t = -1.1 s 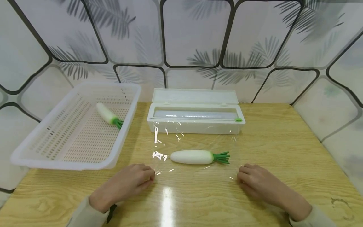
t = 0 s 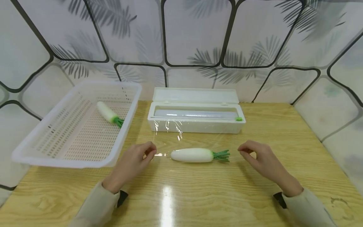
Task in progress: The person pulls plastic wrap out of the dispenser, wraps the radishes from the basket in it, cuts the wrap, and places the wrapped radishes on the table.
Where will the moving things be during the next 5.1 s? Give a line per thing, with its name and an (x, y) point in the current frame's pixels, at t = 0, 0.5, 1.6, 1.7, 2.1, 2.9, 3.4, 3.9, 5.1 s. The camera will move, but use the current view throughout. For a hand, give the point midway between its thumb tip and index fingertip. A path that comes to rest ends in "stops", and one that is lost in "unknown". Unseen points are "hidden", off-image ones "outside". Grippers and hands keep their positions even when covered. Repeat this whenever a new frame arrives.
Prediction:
white radish with green leaves: (199, 155) (199, 155) (199, 155) (199, 155) (199, 155) (199, 155) (199, 152) (198, 149) (199, 144)
clear plastic wrap sheet: (196, 146) (196, 144) (195, 145) (195, 145) (196, 146) (197, 146) (197, 144) (197, 141) (197, 139)
left hand: (156, 153) (156, 146) (156, 157) (155, 157) (155, 157) (170, 157) (172, 154) (173, 151) (177, 144)
right hand: (238, 152) (235, 147) (231, 152) (231, 152) (230, 155) (222, 157) (221, 156) (220, 150) (218, 147)

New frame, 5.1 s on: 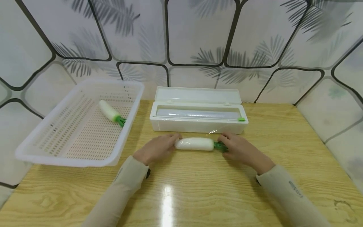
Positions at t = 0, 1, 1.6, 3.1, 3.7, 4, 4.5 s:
white radish with green leaves: (201, 144) (200, 137) (200, 135) (198, 140) stops
left hand: (179, 144) (178, 135) (177, 133) (190, 129) (202, 125) (217, 123) (237, 133)
right hand: (220, 147) (220, 139) (219, 139) (244, 122) (242, 119) stops

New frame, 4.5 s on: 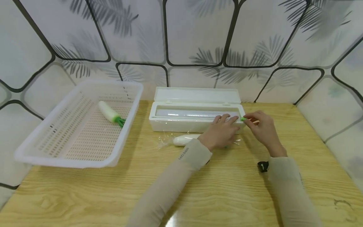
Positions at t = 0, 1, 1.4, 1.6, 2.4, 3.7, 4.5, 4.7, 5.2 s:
small green slide cutter: (242, 119) (245, 120) hidden hidden hidden hidden (155, 117) (155, 116) hidden
left hand: (237, 133) (245, 118) (245, 118) (244, 119) (237, 120) (167, 117) (156, 117) (154, 117) (158, 114)

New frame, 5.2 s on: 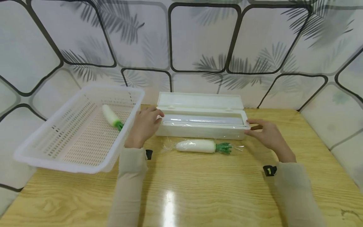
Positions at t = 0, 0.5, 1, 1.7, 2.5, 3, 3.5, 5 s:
left hand: (162, 118) (167, 123) (167, 124) (166, 123) (167, 127) (166, 138) (167, 151) (171, 143)
right hand: (244, 125) (241, 128) (241, 129) (242, 128) (243, 131) (244, 139) (242, 151) (233, 146)

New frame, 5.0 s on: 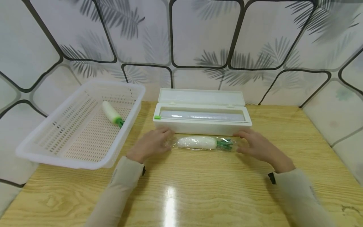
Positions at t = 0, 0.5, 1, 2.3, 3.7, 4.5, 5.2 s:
white radish with green leaves: (204, 143) (203, 145) (204, 147) (204, 147) (205, 146) (205, 147) (210, 146)
left hand: (172, 140) (173, 142) (172, 144) (174, 144) (181, 144) (180, 143) (184, 142)
right hand: (234, 143) (232, 146) (234, 148) (237, 150) (220, 147) (224, 149) (229, 151)

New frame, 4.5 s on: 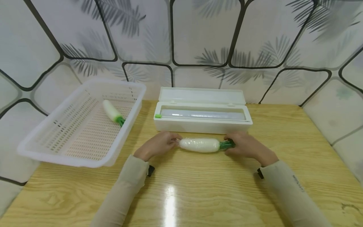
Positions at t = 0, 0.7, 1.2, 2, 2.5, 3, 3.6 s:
white radish with green leaves: (206, 146) (211, 145) (214, 148) (242, 146) (270, 150) (289, 145) (290, 133)
clear plastic wrap sheet: (206, 146) (211, 145) (213, 148) (240, 146) (268, 149) (287, 144) (288, 132)
left hand: (180, 142) (185, 141) (189, 143) (198, 144) (215, 154) (231, 160) (240, 163)
right hand: (224, 147) (230, 149) (227, 151) (255, 151) (284, 156) (302, 154) (299, 149)

